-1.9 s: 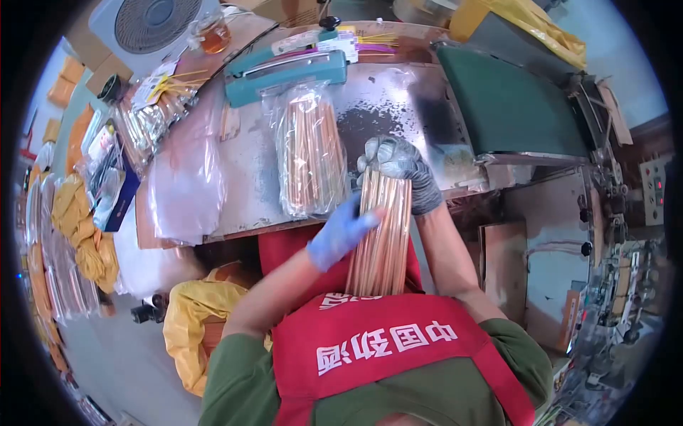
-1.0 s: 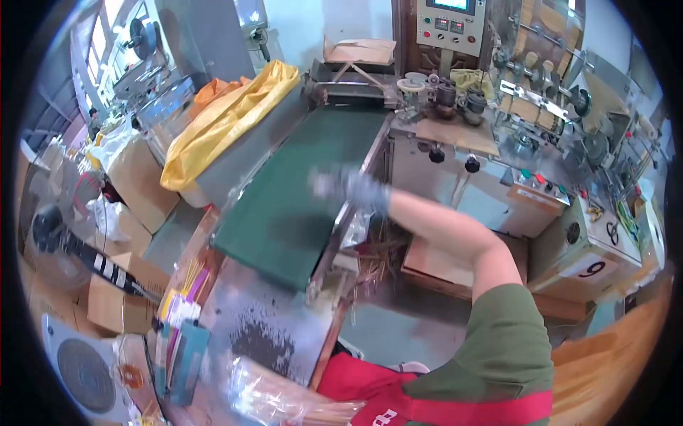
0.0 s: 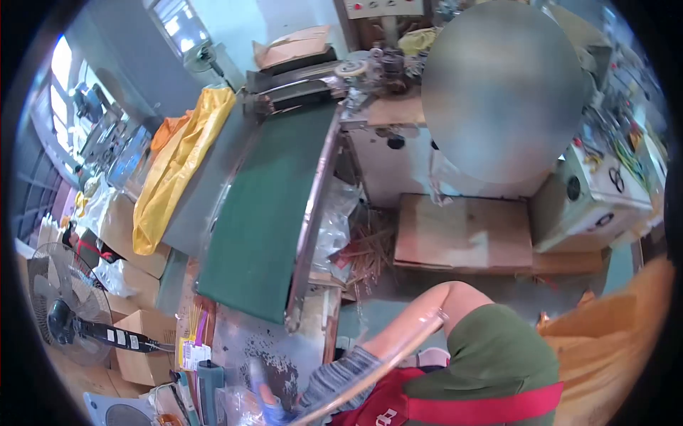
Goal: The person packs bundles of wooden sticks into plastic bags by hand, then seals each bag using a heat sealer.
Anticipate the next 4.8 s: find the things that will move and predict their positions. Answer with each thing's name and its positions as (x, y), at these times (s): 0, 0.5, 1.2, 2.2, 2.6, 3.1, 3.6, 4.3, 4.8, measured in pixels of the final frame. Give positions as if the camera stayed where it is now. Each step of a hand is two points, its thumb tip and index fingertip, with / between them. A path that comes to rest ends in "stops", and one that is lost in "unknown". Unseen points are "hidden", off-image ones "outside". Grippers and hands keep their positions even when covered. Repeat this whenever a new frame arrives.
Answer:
clear plastic bag of sticks: (239, 408) outside outside outside outside outside outside outside outside
single wrapped pair of sticks: (368, 378) outside (386, 322) hidden hidden hidden hidden hidden hidden
teal heat sealer arm: (179, 396) (179, 396) (179, 396) (179, 396) (179, 396) (179, 396) (179, 396) (175, 411) (199, 397)
left hand: (262, 390)/(251, 361) outside outside/(294, 424) outside outside outside outside (212, 415)/(214, 405) (212, 421)/(212, 415)
right hand: (321, 421)/(295, 424) outside (374, 361)/(369, 332) outside outside outside outside (137, 395)/(141, 379) (177, 364)/(187, 354)

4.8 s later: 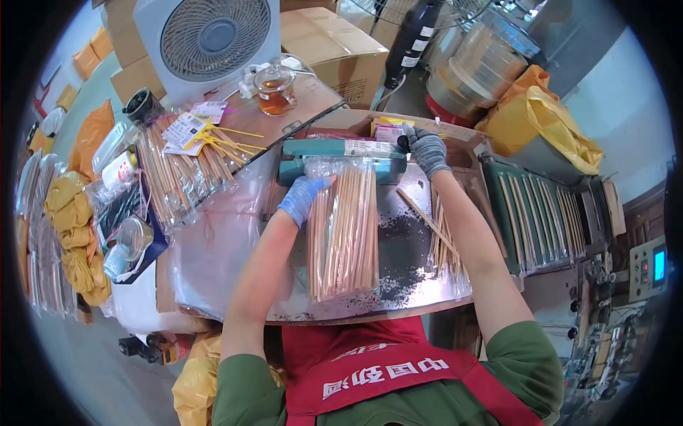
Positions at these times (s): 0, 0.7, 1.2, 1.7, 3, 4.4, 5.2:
clear plastic bag of sticks: (343, 229) (317, 290) outside hidden hidden hidden hidden
yellow woven sack: (203, 383) (203, 383) (224, 424) (235, 408) stops
bundle of wrapped wooden sticks: (446, 236) (446, 236) (446, 236) (446, 236) (446, 236) (407, 250) (412, 278)
left hand: (333, 177)/(334, 173) (315, 319)/(298, 281) outside (190, 243)/(183, 242) (277, 251)/(275, 235) (407, 264)/(381, 236) (426, 287)/(412, 252)
right hand: (404, 127)/(411, 139) (345, 297)/(339, 264) (252, 386)/(238, 360) (366, 338)/(361, 325) (463, 318)/(469, 309) (510, 229)/(517, 224) (417, 267)/(410, 237)

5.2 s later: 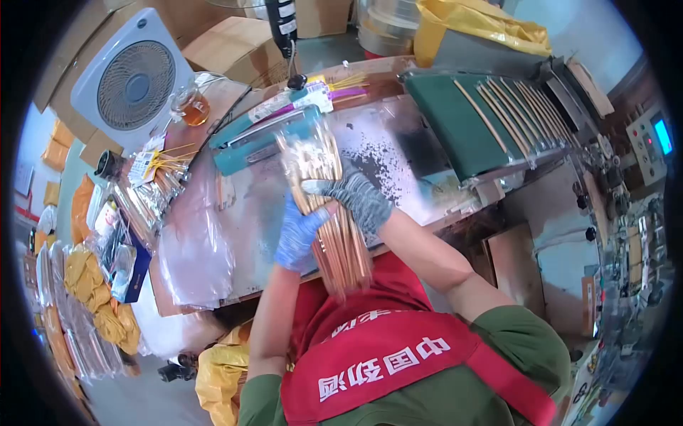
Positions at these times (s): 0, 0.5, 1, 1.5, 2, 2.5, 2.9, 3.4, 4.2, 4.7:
bundle of wrapped wooden sticks: (326, 208) (316, 185) (331, 272) (321, 274) (317, 278) (329, 278) (295, 279) hidden hidden hidden
clear plastic bag: hidden hidden (175, 269) (187, 266) (210, 242) (239, 255) (266, 272) (300, 212) hidden hidden
bundle of wrapped wooden sticks: hidden hidden (405, 151) (405, 151) (405, 151) (405, 151) (405, 151) (405, 151) (334, 195) (342, 190)
left hand: (332, 211)/(318, 183) (333, 225)/(277, 147) (312, 258)/(328, 236) (197, 250)/(202, 253) (236, 256)/(242, 251) (232, 237)/(236, 240) (330, 314)/(326, 316) (329, 228)/(321, 198) (332, 194)/(306, 173) (348, 188)/(314, 174)
right hand: (313, 192)/(311, 169) (308, 234)/(306, 131) (302, 227)/(287, 206) (281, 231)/(277, 228) (261, 236)/(261, 235) (286, 230)/(275, 228) (323, 287)/(296, 270) (445, 231)/(448, 224) (411, 248)/(404, 233) (514, 109)/(523, 107)

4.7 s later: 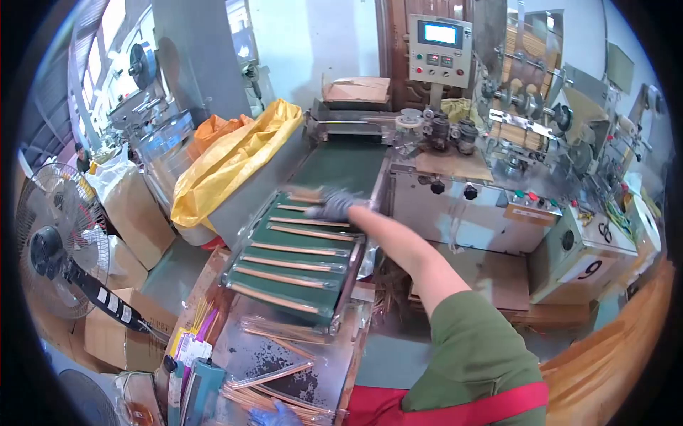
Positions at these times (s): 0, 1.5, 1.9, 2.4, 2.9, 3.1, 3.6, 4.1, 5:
bundle of wrapped wooden sticks: (272, 405) outside outside hidden hidden hidden hidden hidden hidden
left hand: (275, 397)/(247, 407) outside outside outside unknown
right hand: (310, 216)/(317, 198) outside outside outside outside outside (143, 365)/(151, 349) (172, 358)/(183, 352) outside

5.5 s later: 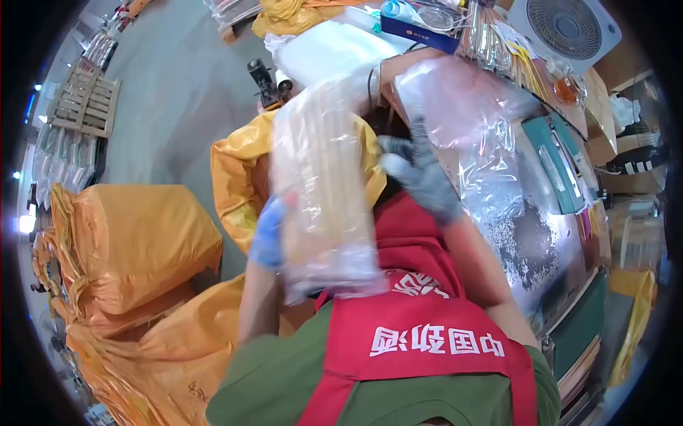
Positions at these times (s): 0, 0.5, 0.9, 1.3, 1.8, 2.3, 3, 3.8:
yellow woven sack: (272, 181) (319, 160) hidden hidden hidden hidden hidden hidden
bundle of wrapped wooden sticks: hidden hidden (600, 372) (600, 372) (600, 372) (582, 303) (656, 281) (580, 280)
left hand: (291, 196)/(307, 179) (309, 154)/(313, 157) (504, 207)/(511, 190) (540, 251)/(554, 235) (547, 261)/(555, 245) (559, 247)/(561, 235) (582, 244)/(602, 204) (544, 268)/(536, 278)
right hand: (381, 173)/(415, 116) (361, 170)/(371, 145) (503, 286)/(511, 276) (568, 373)/(576, 379) (586, 363)/(590, 363) (582, 275)/(577, 278) (601, 250)/(622, 252) (557, 263)/(561, 251)

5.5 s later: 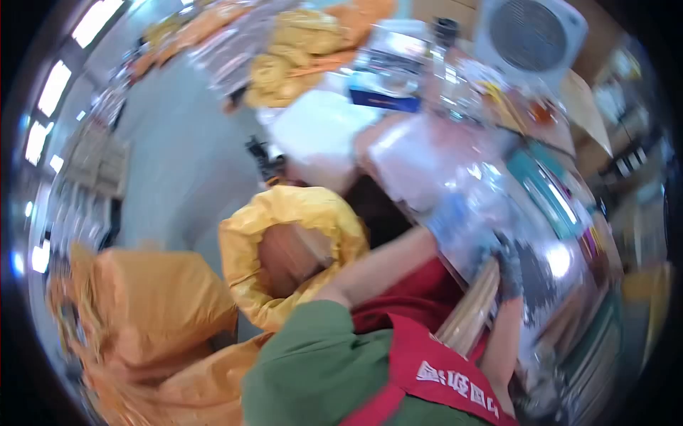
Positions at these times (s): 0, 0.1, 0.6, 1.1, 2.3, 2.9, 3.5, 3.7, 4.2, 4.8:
bundle of wrapped wooden sticks: (472, 307) (481, 308) (483, 324) (490, 297) hidden hidden hidden hidden hidden hidden
clear plastic bag: (475, 208) (472, 198) (548, 253) (527, 288) hidden hidden hidden hidden (496, 226) (496, 226)
bundle of wrapped wooden sticks: hidden hidden (566, 322) (566, 322) (551, 287) (537, 283) stops
left hand: (482, 196)/(486, 181) (460, 170)/(463, 161) (526, 295)/(534, 295) (475, 318)/(491, 322) (557, 294)/(563, 264) (540, 275)/(551, 246) (538, 274)/(550, 245) (539, 277)/(548, 247) (546, 281)/(553, 244) (543, 282)/(553, 248)
right hand: (497, 247)/(498, 232) (516, 258)/(509, 245) (529, 282)/(524, 264) (488, 319)/(479, 310) (522, 308)/(544, 307) (516, 309)/(540, 305) (520, 311)/(540, 307) (523, 313)/(543, 310) (523, 309)/(537, 302) (524, 309)/(539, 303)

